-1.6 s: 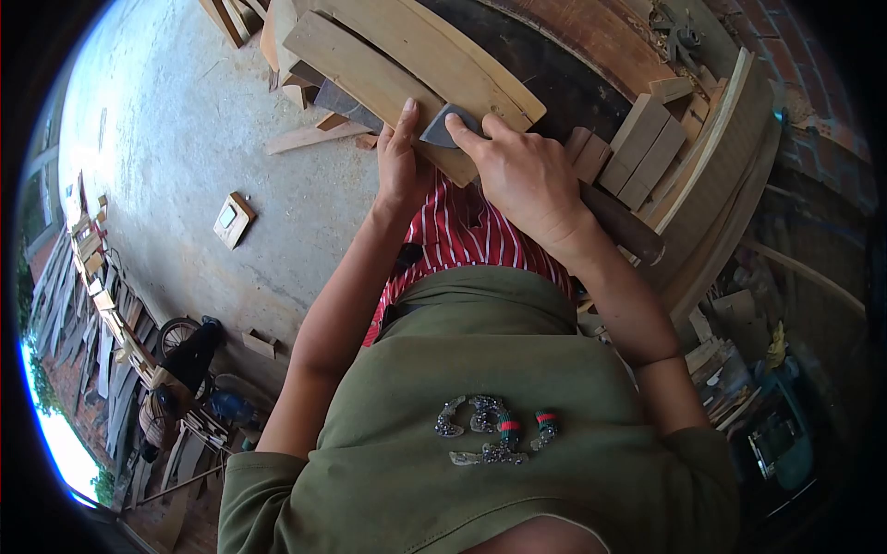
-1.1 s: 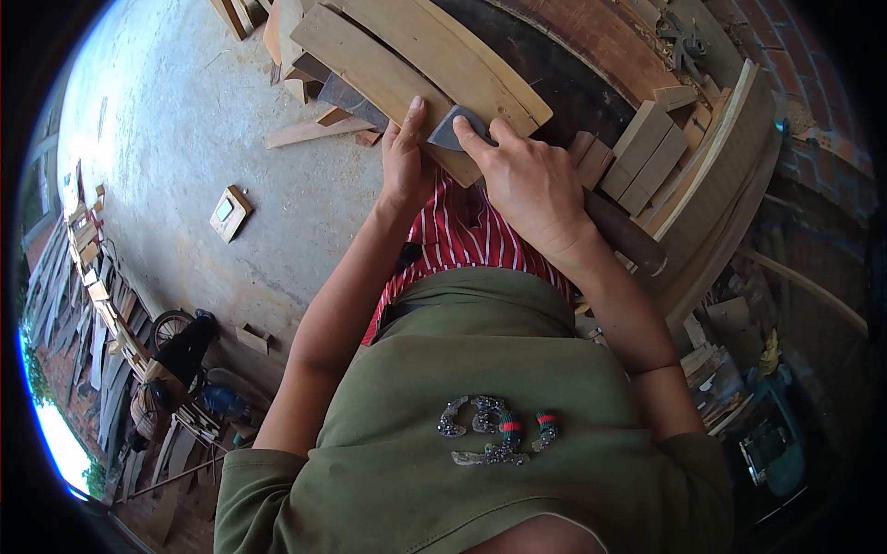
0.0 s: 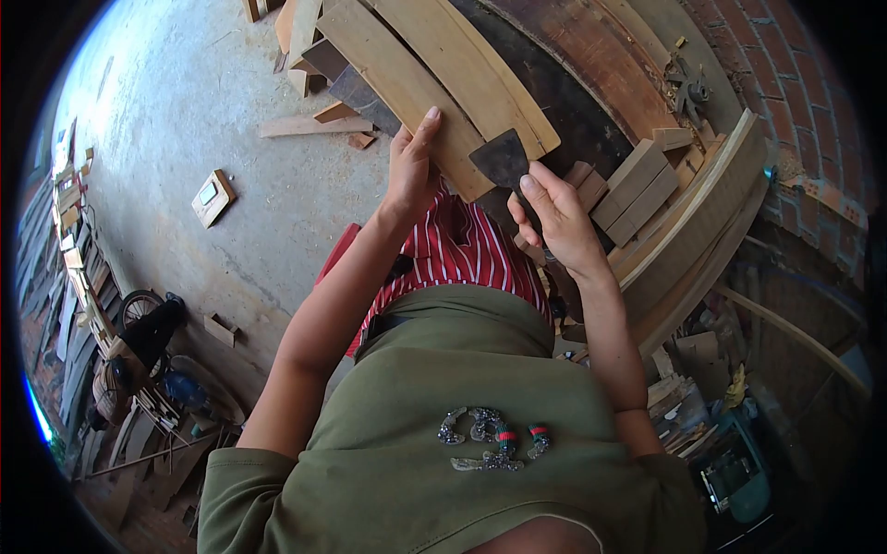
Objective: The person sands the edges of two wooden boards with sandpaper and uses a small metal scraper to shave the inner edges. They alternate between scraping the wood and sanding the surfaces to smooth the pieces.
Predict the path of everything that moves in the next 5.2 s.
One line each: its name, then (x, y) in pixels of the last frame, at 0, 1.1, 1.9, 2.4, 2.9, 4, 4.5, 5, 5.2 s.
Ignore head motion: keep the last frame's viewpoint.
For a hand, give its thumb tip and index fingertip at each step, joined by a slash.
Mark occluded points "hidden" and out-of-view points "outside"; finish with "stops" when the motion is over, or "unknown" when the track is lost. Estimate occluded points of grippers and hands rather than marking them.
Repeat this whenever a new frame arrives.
wide-blade chisel with dark wooden handle: (503, 161) (456, 132) (469, 146) stops
right hand: (523, 176)/(519, 198) (478, 165)/(470, 125) (490, 173)/(483, 136) (496, 176)/(484, 136) (493, 177)/(479, 137) (498, 172)/(482, 130) stops

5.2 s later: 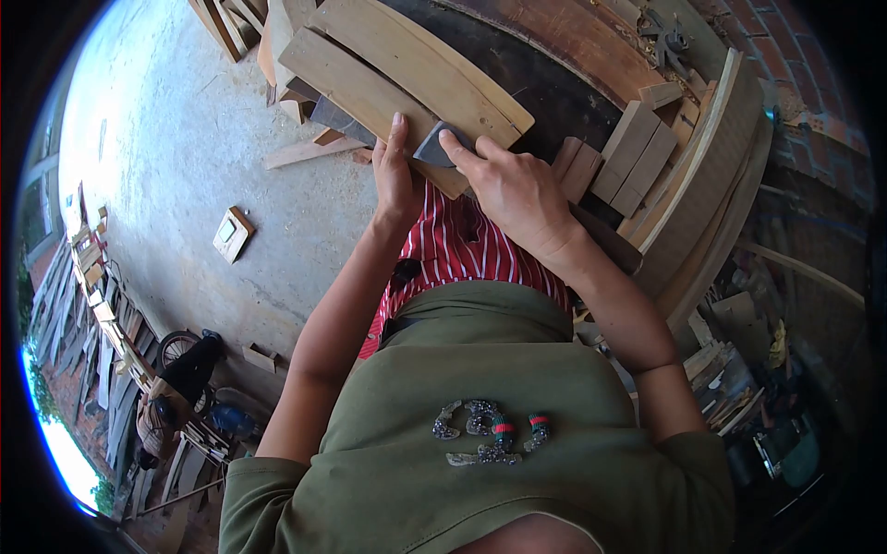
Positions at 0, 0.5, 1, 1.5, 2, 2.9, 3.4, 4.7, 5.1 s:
wide-blade chisel with dark wooden handle: (441, 145) (430, 138) (532, 95) (585, 81) (586, 83) (445, 145) (444, 145) (440, 144) (437, 142)
left hand: (397, 116)/(408, 109) (395, 115)/(408, 108) (419, 116)/(407, 110) (434, 121)/(401, 109) (438, 118)/(402, 108) (412, 117)/(416, 108) stops
right hand: (476, 165)/(449, 129) (468, 157)/(442, 123) (543, 120)/(540, 88) (590, 105)/(596, 72) (592, 106)/(594, 77) (459, 174)/(450, 137) (458, 168)/(451, 130) stops

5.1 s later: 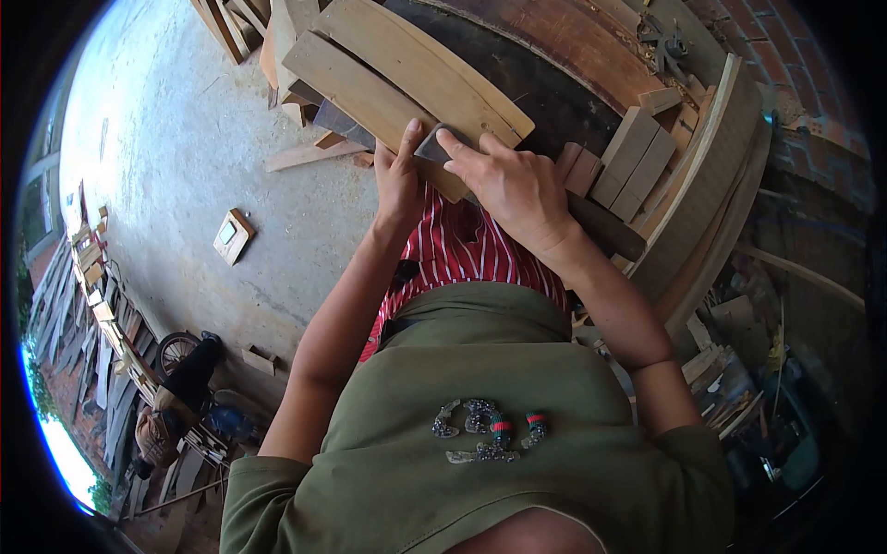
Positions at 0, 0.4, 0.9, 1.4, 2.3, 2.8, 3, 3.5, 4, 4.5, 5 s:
wide-blade chisel with dark wooden handle: (439, 147) (439, 152) (440, 145) (433, 141) (543, 82) (579, 81) stops
small grey rectangular metal scraper: hidden hidden hidden hidden hidden hidden hidden (534, 101) (460, 149) (441, 146) (424, 135)
left hand: (414, 126)/(416, 116) (408, 122)/(415, 114) (410, 121)/(416, 112) (410, 122)/(416, 113) (434, 122)/(411, 111) (425, 120)/(407, 113) (435, 122)/(406, 112) (436, 129)/(405, 110) (396, 109)/(403, 106) (382, 108)/(389, 104) (382, 107)/(386, 103)
right hand: (456, 169)/(449, 134) (455, 178)/(446, 142) (453, 170)/(445, 132) (446, 166)/(440, 128) (550, 101)/(551, 74) (582, 106)/(587, 73) (564, 111)/(564, 80) (538, 121)/(546, 95) (481, 166)/(469, 132) (450, 159)/(448, 137) (443, 145)/(433, 128)

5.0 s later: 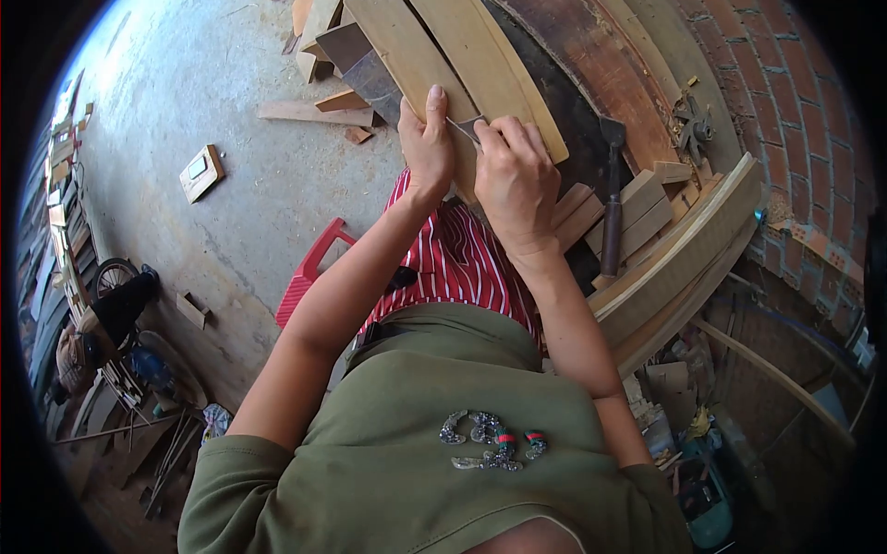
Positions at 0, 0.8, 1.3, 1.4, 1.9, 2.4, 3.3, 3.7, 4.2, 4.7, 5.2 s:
pair of light wooden boards: (455, 76) (454, 70) (453, 61) (449, 56) (446, 56) (446, 57) (436, 77) (432, 53) (489, 99) (497, 108) (500, 108)
small grey rectangular metal scraper: (468, 130) (468, 129) (464, 110) (475, 126) (462, 102) (463, 114) (439, 108) (531, 58) (584, 178) (564, 193) (529, 181)
left hand: (433, 87)/(433, 85) (426, 71)/(430, 74) (429, 75)/(429, 77) (423, 69)/(426, 71) (429, 72)/(429, 73) (421, 73)/(425, 75) (407, 83)/(424, 85) (409, 61)/(419, 67) (474, 119)/(473, 118) (514, 163)/(480, 130) (474, 111)/(474, 111)
right hand: (483, 148)/(480, 128) (482, 143)/(478, 128) (482, 127)/(477, 108) (487, 137)/(483, 118) (481, 117)/(474, 101) (481, 128)/(474, 107) (460, 118)/(446, 98) (520, 50)/(518, 57) (580, 165)/(572, 165) (558, 190)/(569, 175) (524, 183)/(536, 190)

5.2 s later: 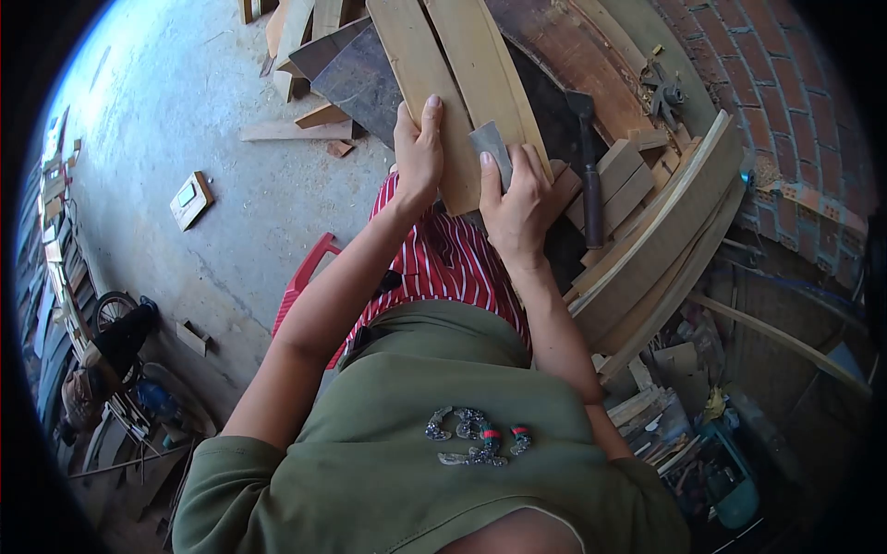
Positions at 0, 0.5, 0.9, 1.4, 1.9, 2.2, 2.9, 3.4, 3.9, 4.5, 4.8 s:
small grey rectangular metal scraper: (492, 152) (474, 142) (464, 158) (459, 140) (464, 143) (463, 136) (549, 159) (540, 150) (543, 146) (539, 146) (570, 124)
left hand: (432, 95)/(435, 97) (433, 98)/(433, 104) (433, 94)/(434, 103) (431, 95)/(431, 103) (429, 92)/(431, 99) (428, 91)/(430, 99) (438, 95)/(432, 101) (478, 127)/(434, 103) (478, 130)/(441, 105) (474, 134)/(448, 105) (478, 140)/(448, 109)
right hand: (487, 154)/(501, 161) (474, 159)/(486, 156) (477, 174)/(478, 155) (470, 154)/(473, 142) (477, 154)/(479, 152) (478, 153)/(478, 149) (539, 155)/(540, 158) (526, 149)/(526, 144) (528, 145)/(530, 143) (524, 143)/(532, 138) (585, 107)/(583, 105)

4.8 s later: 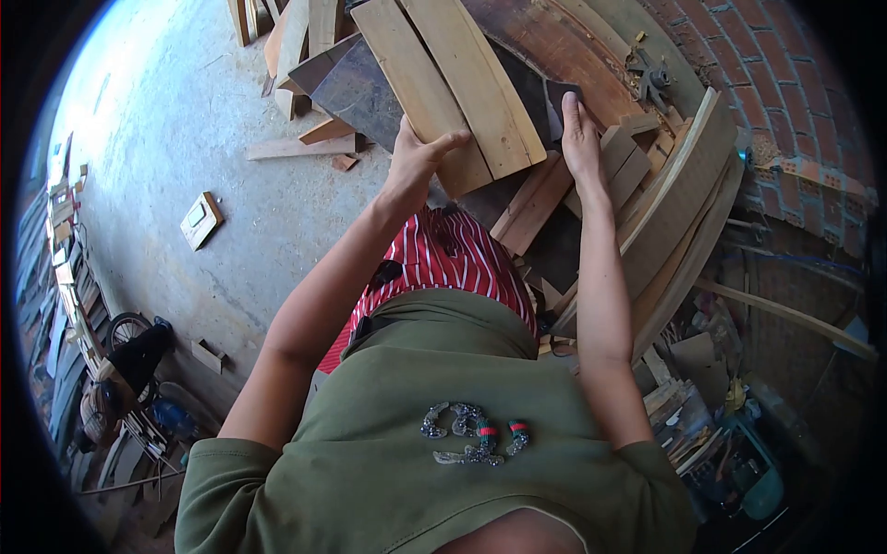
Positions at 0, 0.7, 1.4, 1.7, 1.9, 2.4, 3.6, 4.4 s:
wide-blade chisel with dark wooden handle: (561, 93) (517, 125) (458, 141) stops
left hand: (468, 134)/(438, 109) (441, 112)/(437, 108) (435, 107)/(435, 103) stops
right hand: (568, 94)/(568, 94) (536, 163)/(529, 119) (493, 186)/(468, 143) (492, 182)/(469, 137) (494, 187)/(470, 143) (492, 190)/(469, 147) (489, 187)/(467, 147) (490, 182)/(472, 143)

